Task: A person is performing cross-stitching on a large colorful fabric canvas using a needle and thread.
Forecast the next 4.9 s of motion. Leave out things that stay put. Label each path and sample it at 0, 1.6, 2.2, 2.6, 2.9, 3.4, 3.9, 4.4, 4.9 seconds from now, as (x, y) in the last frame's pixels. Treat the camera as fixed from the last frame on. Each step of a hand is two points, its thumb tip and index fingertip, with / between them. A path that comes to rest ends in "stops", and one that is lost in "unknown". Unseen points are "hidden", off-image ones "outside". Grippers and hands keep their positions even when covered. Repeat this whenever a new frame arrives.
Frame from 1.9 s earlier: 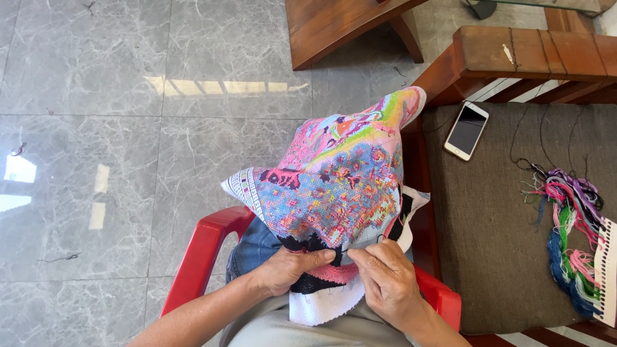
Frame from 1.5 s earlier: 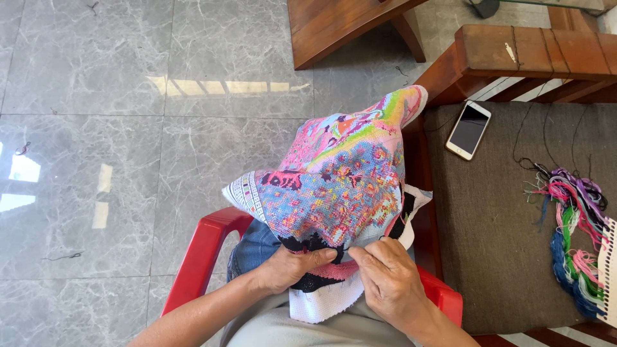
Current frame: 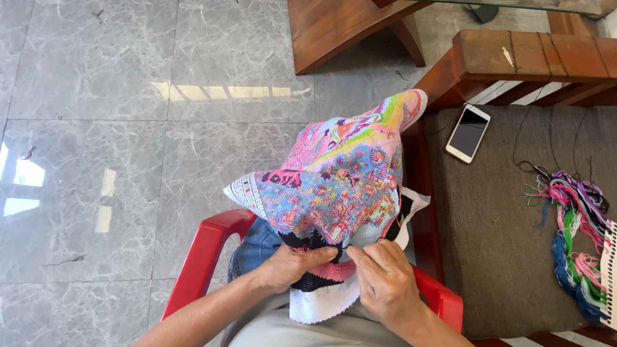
colorful cross-stitch canvas: (331, 198) (331, 199) (333, 203) (331, 199) (335, 196) (334, 192) (322, 188) (310, 172) (310, 172)
sewing needle: (344, 249) (347, 260) (367, 264) (377, 267) (386, 269) (388, 253) (346, 211) (355, 220) (333, 210)
black embroidery thread: hidden (348, 263) (368, 273) (363, 275) (358, 270) (364, 279) (116, 279) (268, 226) (289, 190)
left hand: (336, 250)/(342, 229) (347, 265)/(352, 245) (349, 270)/(354, 254) (346, 267)/(348, 255) (310, 252)/(293, 230) (347, 268)/(347, 268) (41, 294)/(12, 313) (239, 207)/(244, 210) (326, 214)/(328, 215)
right hand: (358, 254)/(349, 247) (353, 261)/(355, 263) (390, 338)/(400, 337) (390, 299)/(385, 294) (395, 278)/(388, 274) (398, 251)/(394, 256) (352, 213)/(348, 216) (363, 223)/(354, 222) (337, 211)/(344, 207)

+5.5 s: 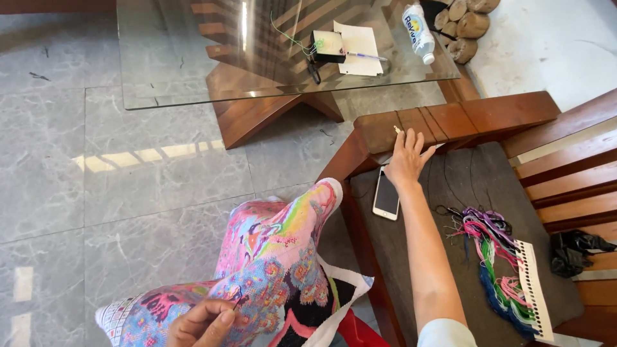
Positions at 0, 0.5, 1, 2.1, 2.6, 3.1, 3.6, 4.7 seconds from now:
sewing needle: (236, 305) (243, 295) (262, 305) (274, 328) (284, 345) outside outside outside
black embroidery thread: (238, 292) (247, 284) (257, 290) (257, 305) (285, 337) outside outside outside
small white needle threader: (397, 130) (389, 131) (379, 141) outside outside outside outside outside
left hand: (231, 312)/(234, 309) (238, 304)/(242, 308) (258, 311)/(259, 319) (269, 334)/(273, 333) outside outside outside outside
right hand: (393, 169)/(401, 132) (390, 138)/(392, 137) (394, 143)/(388, 145) outside outside/(301, 345) outside outside outside

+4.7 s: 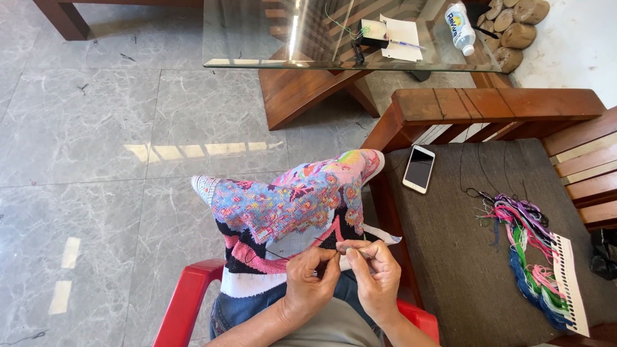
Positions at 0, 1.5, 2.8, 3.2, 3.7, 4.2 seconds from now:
sewing needle: (338, 252) (338, 254) (328, 260) (330, 263) (343, 258) (343, 258)
black embroidery thread: (278, 255) (275, 256) (323, 265) (323, 264) (334, 256) (338, 243)
small white needle threader: (345, 253) (346, 256) (335, 261) (336, 265) (351, 258) (349, 260)
left hand: (335, 254)/(335, 264) (337, 257)/(336, 265) (328, 273)/(345, 236) (325, 268)/(341, 247) (314, 254)/(325, 254) (345, 263)/(347, 233)
right hand: (352, 252)/(354, 261) (345, 259)/(346, 265) (336, 265)/(338, 268) (340, 268)/(344, 274) (356, 263)/(363, 268) (351, 262)/(354, 271)

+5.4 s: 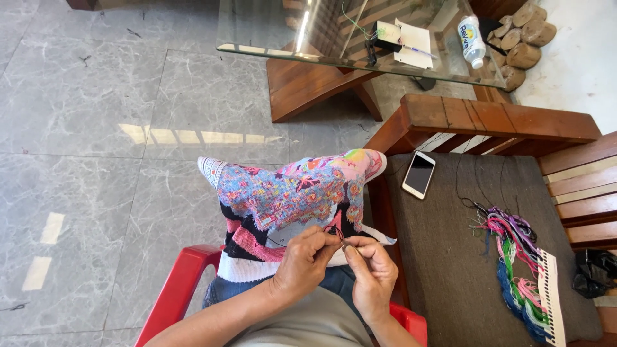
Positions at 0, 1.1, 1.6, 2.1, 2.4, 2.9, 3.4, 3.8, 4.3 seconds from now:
sewing needle: (342, 244) (341, 243) (332, 229) (321, 225) (324, 220) (325, 213) (325, 228) (372, 226) (438, 223)
black embroidery thread: (335, 231) (333, 232) (331, 226) (323, 224) (325, 218) (327, 211) (322, 222) (324, 242) (354, 254)
small white needle threader: (347, 247) (347, 247) (356, 267) (436, 138) (426, 115) (418, 110) stops
left hand: (338, 243)/(339, 244) (335, 242)/(339, 241) (329, 231)/(331, 232) (318, 228)/(322, 229) (320, 222)/(324, 222) (323, 214)/(326, 217) (317, 225)/(321, 224) (300, 213)/(303, 217) (308, 280)/(307, 281)
right hand: (349, 250)/(353, 263) (348, 251)/(351, 264) (367, 272)/(372, 276) (438, 145)/(437, 142) (429, 118)/(426, 122) (428, 116)/(432, 111) (327, 233)/(328, 238) (351, 290)/(352, 282) (438, 225)/(433, 226)

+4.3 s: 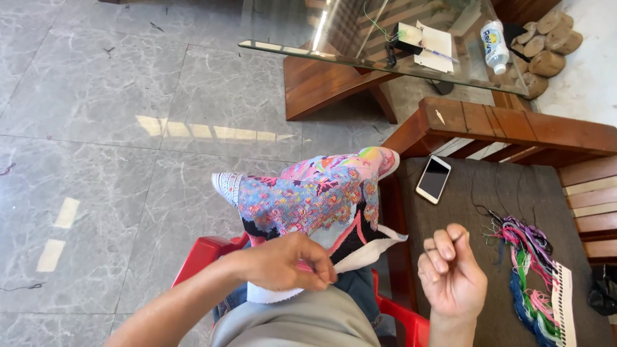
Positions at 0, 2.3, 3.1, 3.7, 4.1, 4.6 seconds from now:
colorful cross-stitch canvas: (313, 207) (313, 207) (318, 220) stops
sewing needle: (461, 234) (413, 235) (468, 209) (335, 264) stops
black embroidery thread: (371, 260) (345, 249) (382, 236) (333, 265) stops
left hand: (323, 285)/(323, 285) outside (315, 271)/(320, 254) (322, 266)/(327, 249) (323, 268)/(329, 247) (328, 265)/(332, 243)
right hand: (461, 236)/(455, 237) (417, 240)/(414, 234) (453, 216)/(451, 213) (344, 271)/(339, 262) (344, 268)/(337, 257) (350, 272)/(335, 260)

